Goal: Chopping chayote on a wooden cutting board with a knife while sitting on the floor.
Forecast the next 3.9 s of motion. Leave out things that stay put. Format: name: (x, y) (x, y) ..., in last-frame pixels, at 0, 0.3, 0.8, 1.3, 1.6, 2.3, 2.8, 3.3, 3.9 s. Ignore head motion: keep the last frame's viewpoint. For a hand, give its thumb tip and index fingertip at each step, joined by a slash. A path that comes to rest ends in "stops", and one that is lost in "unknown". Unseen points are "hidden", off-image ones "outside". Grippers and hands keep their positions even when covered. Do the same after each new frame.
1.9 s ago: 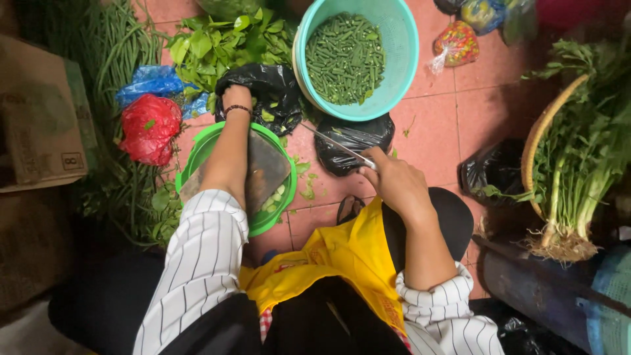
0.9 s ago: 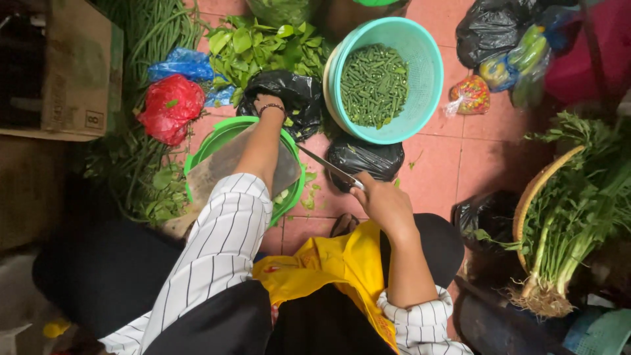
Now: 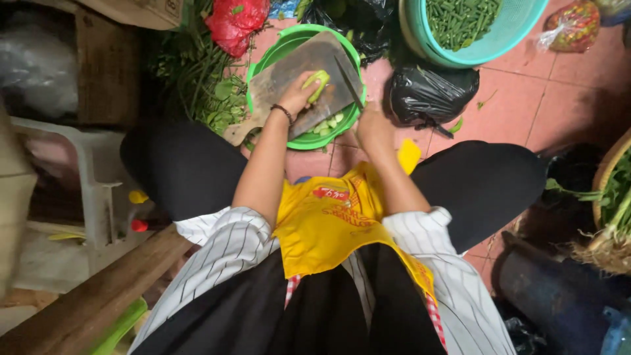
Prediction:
kitchen knife with white handle: (353, 91) (345, 98) (346, 93) (343, 98) (345, 95) (340, 87) (340, 92) (361, 96) (353, 90)
green chayote: (317, 84) (324, 81) (324, 62) (329, 67) (331, 62) (315, 60) (315, 60) (324, 72) (337, 71)
wooden cutting board: (304, 86) (304, 86) (304, 86) (304, 86) (304, 86) (316, 72) (325, 77) (321, 85) (321, 85)
left hand: (318, 83)/(320, 74) (321, 78)/(319, 69) (324, 83)/(323, 61) (323, 85)/(328, 68) (320, 76)/(316, 59) (279, 48)/(273, 58) (295, 49)/(289, 49) (328, 85)/(321, 70) (339, 91)/(336, 72)
right hand: (364, 116)/(370, 115) (351, 122)/(359, 120) (351, 116)/(358, 115) (351, 117)/(357, 116) (354, 115)/(358, 115) (349, 113)/(354, 114) (355, 118)/(360, 113) (359, 118)/(361, 120) (353, 115)/(360, 114)

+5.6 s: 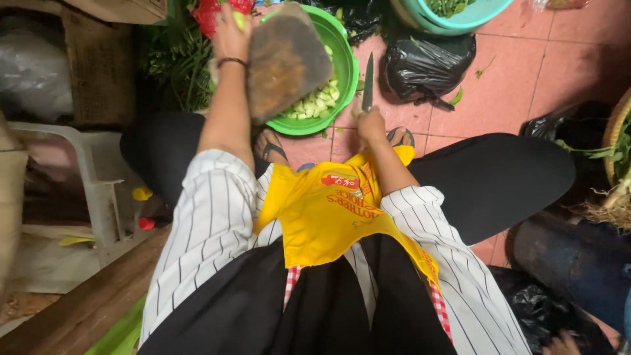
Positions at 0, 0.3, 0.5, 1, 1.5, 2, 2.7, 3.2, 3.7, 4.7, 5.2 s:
kitchen knife with white handle: (368, 89) (349, 90) (330, 107) (371, 95) (370, 89) (371, 74) (364, 81) (383, 75) (356, 84) (341, 102) (344, 99)
green chayote: (239, 20) (246, 22) (253, 23) (266, 26) (278, 29) (285, 54) (305, 60) (244, 79) (286, 46) (324, 94) (324, 86)
wooden cutting board: (284, 63) (290, 62) (296, 62) (307, 60) (314, 75) (312, 93) (335, 91) (338, 85) (327, 87) (319, 91) (319, 91)
green plastic basin: (301, 71) (301, 71) (301, 71) (301, 71) (301, 71) (301, 71) (301, 71) (304, 79) (293, 81) stops
right hand: (362, 113)/(367, 114) (358, 103)/(366, 100) (355, 105)/(360, 105) (376, 97)/(366, 104) (366, 103)/(357, 113) (362, 103)/(367, 97) (356, 116)/(356, 108) (362, 110)/(366, 103) (345, 117)/(346, 111) (347, 131)/(355, 129) (348, 130)/(358, 127)

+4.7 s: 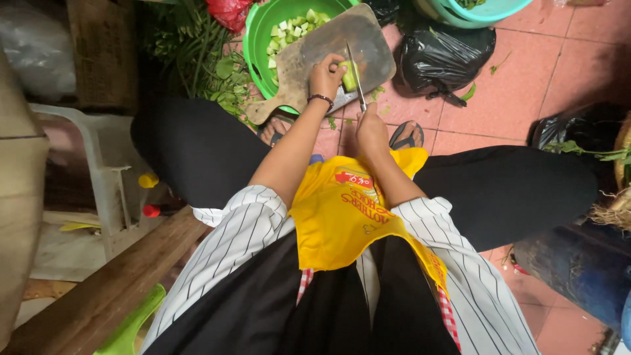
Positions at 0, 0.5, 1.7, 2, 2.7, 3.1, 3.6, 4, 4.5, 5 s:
kitchen knife with white handle: (356, 81) (360, 77) (352, 73) (351, 75) (350, 83) (349, 82) (346, 78) (366, 72) (357, 74) (358, 70)
green chayote: (347, 76) (351, 69) (355, 79) (358, 78) (355, 72) (356, 70) (358, 71) (358, 74) (355, 64) (362, 58)
left hand: (346, 67)/(342, 60) (353, 85)/(349, 52) (348, 78)/(346, 59) (348, 83)/(347, 67) (338, 78)/(304, 31) (339, 75)/(305, 28) (340, 78)/(308, 28) (338, 83)/(332, 42) (342, 81)/(342, 59) (348, 76)/(349, 54)
right hand: (360, 113)/(368, 112) (361, 112)/(372, 109) (358, 102)/(365, 98) (354, 103)/(354, 104) (356, 111)/(366, 107) (355, 110)/(366, 107) (353, 107)/(363, 104) (361, 103)/(369, 99) (361, 104)/(370, 104) (362, 100)/(371, 96)

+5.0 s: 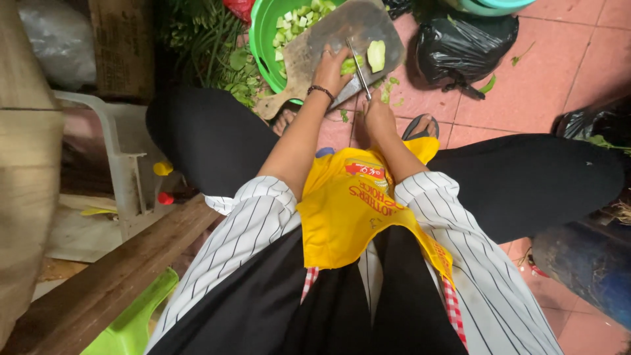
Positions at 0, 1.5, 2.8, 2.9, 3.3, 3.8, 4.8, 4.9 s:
kitchen knife with white handle: (360, 72) (348, 75) (378, 55) (375, 57) (364, 63) (365, 53) stops
green chayote: (363, 60) (359, 59) (366, 45) (366, 45) (353, 52) (343, 49) (350, 42) (350, 40)
left hand: (350, 79)/(349, 56) (338, 72)/(332, 58) (316, 26)/(323, 15) (295, 16)/outside (343, 41)/(341, 32) (340, 55)/(331, 29) (350, 46)/(347, 21) (351, 55)/(346, 20)
right hand: (364, 102)/(374, 98) (357, 103)/(366, 99) (375, 86)/(380, 90) (373, 84)/(380, 87) (363, 89)/(372, 88) (364, 82)/(373, 80) stops

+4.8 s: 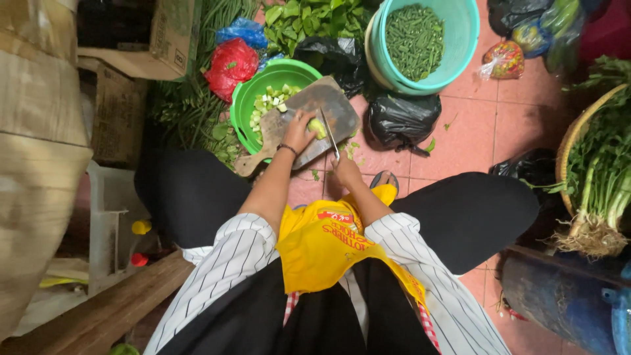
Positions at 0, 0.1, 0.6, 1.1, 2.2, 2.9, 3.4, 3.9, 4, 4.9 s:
left hand: (318, 131)/(314, 113) (318, 138)/(313, 113) (295, 121)/(291, 107) (317, 124)/(314, 112) (314, 126)/(310, 113) (312, 128)/(309, 116) (314, 130)/(311, 118) (308, 134)/(304, 122) (308, 134)/(304, 122) (313, 137)/(309, 125)
right hand: (333, 158)/(341, 155) (333, 157)/(341, 154) (331, 157)/(339, 154) (329, 153)/(337, 150) (327, 156)/(334, 153) (326, 159)/(332, 155) (327, 162)/(333, 158) (323, 162)/(330, 160) (323, 164)/(330, 162) (326, 167)/(333, 165)

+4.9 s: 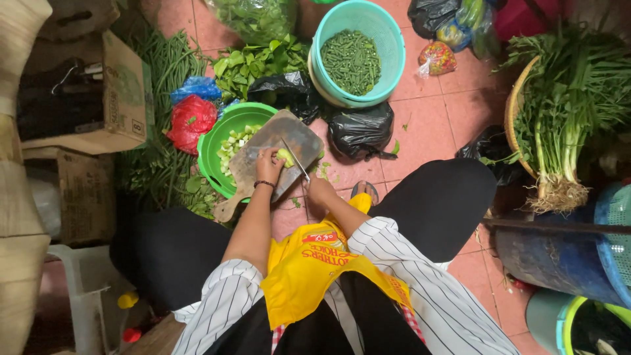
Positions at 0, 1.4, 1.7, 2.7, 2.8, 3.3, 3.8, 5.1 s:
green chayote: (285, 158) (291, 162) (290, 163) (294, 169) (292, 162) (284, 156) (282, 156) (282, 152)
left hand: (284, 160)/(277, 150) (284, 164)/(280, 155) (291, 163)/(284, 156) (289, 169)/(285, 161) (283, 167)/(285, 154) (287, 164)/(281, 151) (285, 164)/(279, 152) (278, 162)/(274, 156)

